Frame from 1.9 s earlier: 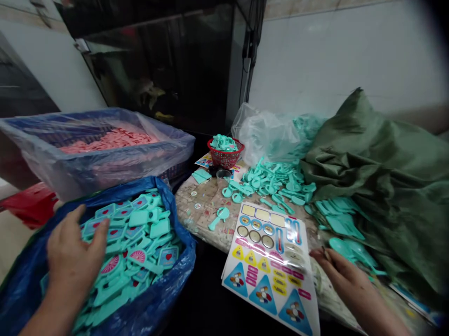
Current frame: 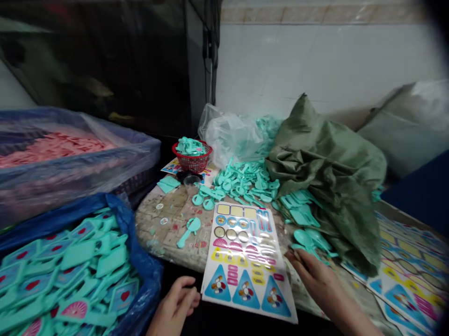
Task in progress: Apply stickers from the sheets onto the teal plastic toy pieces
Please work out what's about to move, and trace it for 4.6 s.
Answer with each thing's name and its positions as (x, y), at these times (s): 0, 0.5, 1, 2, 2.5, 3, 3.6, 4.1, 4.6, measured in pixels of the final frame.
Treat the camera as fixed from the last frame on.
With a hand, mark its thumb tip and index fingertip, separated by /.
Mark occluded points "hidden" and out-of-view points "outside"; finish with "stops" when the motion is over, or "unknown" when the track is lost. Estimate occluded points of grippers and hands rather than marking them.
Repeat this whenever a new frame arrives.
teal round-headed toy piece: (190, 230) (185, 231) (191, 233) (203, 267) (208, 261) (208, 262) (207, 262) (216, 274) (220, 286)
right hand: (286, 255)/(288, 264) (193, 232)/(189, 217) (196, 236)/(197, 223) (231, 234)/(229, 235) (226, 239)/(227, 242) (224, 237)/(227, 240) (227, 239)/(236, 244) (227, 257)/(236, 266) (223, 269)/(237, 275)

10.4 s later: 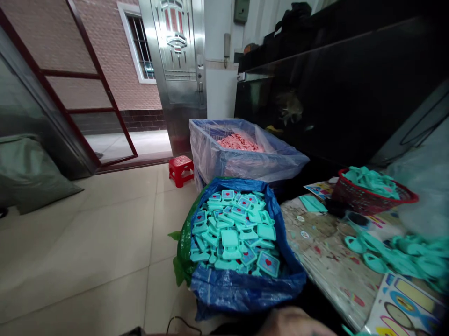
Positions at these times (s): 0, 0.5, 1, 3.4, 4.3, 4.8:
left hand: outside/(319, 315) outside unknown

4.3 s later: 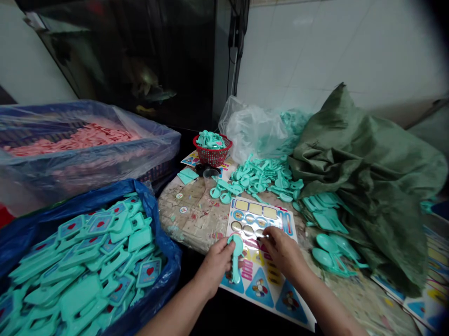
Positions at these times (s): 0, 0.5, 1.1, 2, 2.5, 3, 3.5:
teal round-headed toy piece: (236, 254) (236, 255) (237, 256) (235, 253) (244, 258) (250, 267) (251, 271)
left hand: (239, 241)/(240, 241) (240, 242)/(241, 240) (238, 242)/(240, 241) (240, 241)/(239, 243) (239, 250)/(243, 239) (243, 268)/(249, 255) (243, 273)/(249, 259)
right hand: (263, 238)/(262, 238) (258, 238)/(261, 242) (257, 237)/(259, 241) (255, 239)/(262, 242) (259, 246)/(268, 257) (258, 259)/(269, 266) (256, 264)/(268, 267)

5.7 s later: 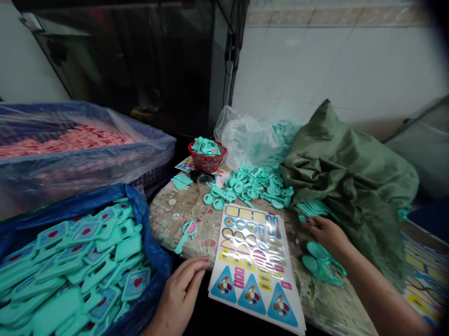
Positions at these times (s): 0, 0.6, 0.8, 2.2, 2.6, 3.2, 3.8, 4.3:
teal spoon-shaped toy piece: (303, 219) (256, 239) (240, 265) (327, 262) stops
teal round-headed toy piece: hidden hidden hidden (218, 202) (218, 202) (218, 195) (217, 298) (237, 270)
left hand: (202, 271)/(210, 267) (216, 276)/(221, 268) (215, 262)/(227, 255) (218, 324)/(221, 316) unknown
right hand: (302, 222)/(307, 226) (278, 247)/(271, 243) (259, 288)/(253, 281) (351, 296)/(346, 285) (287, 235)/(281, 229) (229, 194)/(232, 203) (264, 254)/(259, 252) (267, 251)/(270, 256)

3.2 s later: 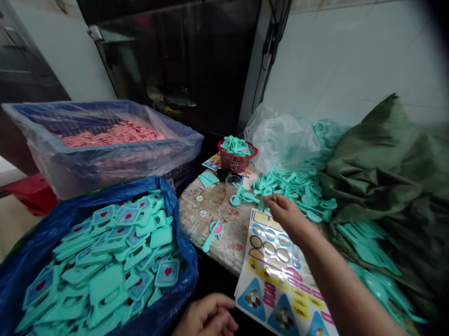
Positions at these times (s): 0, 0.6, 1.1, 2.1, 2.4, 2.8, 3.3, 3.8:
teal round-headed toy piece: (251, 198) (249, 309) (269, 283) (270, 284) (270, 284) (275, 291) (283, 298) (284, 303)
left hand: (230, 303)/(235, 296) (261, 294)/(260, 294) (273, 267)/(270, 269) (274, 268)/(267, 270) (274, 267)/(268, 268) (271, 270)/(274, 268) (283, 292)/(287, 282) (280, 297)/(286, 286)
right hand: (264, 199)/(267, 210) (305, 274)/(295, 268) (303, 269)/(306, 275) (296, 268)/(303, 273) (305, 272)/(317, 283) (303, 281)/(308, 293) (294, 288)/(301, 298) (294, 294)/(299, 301)

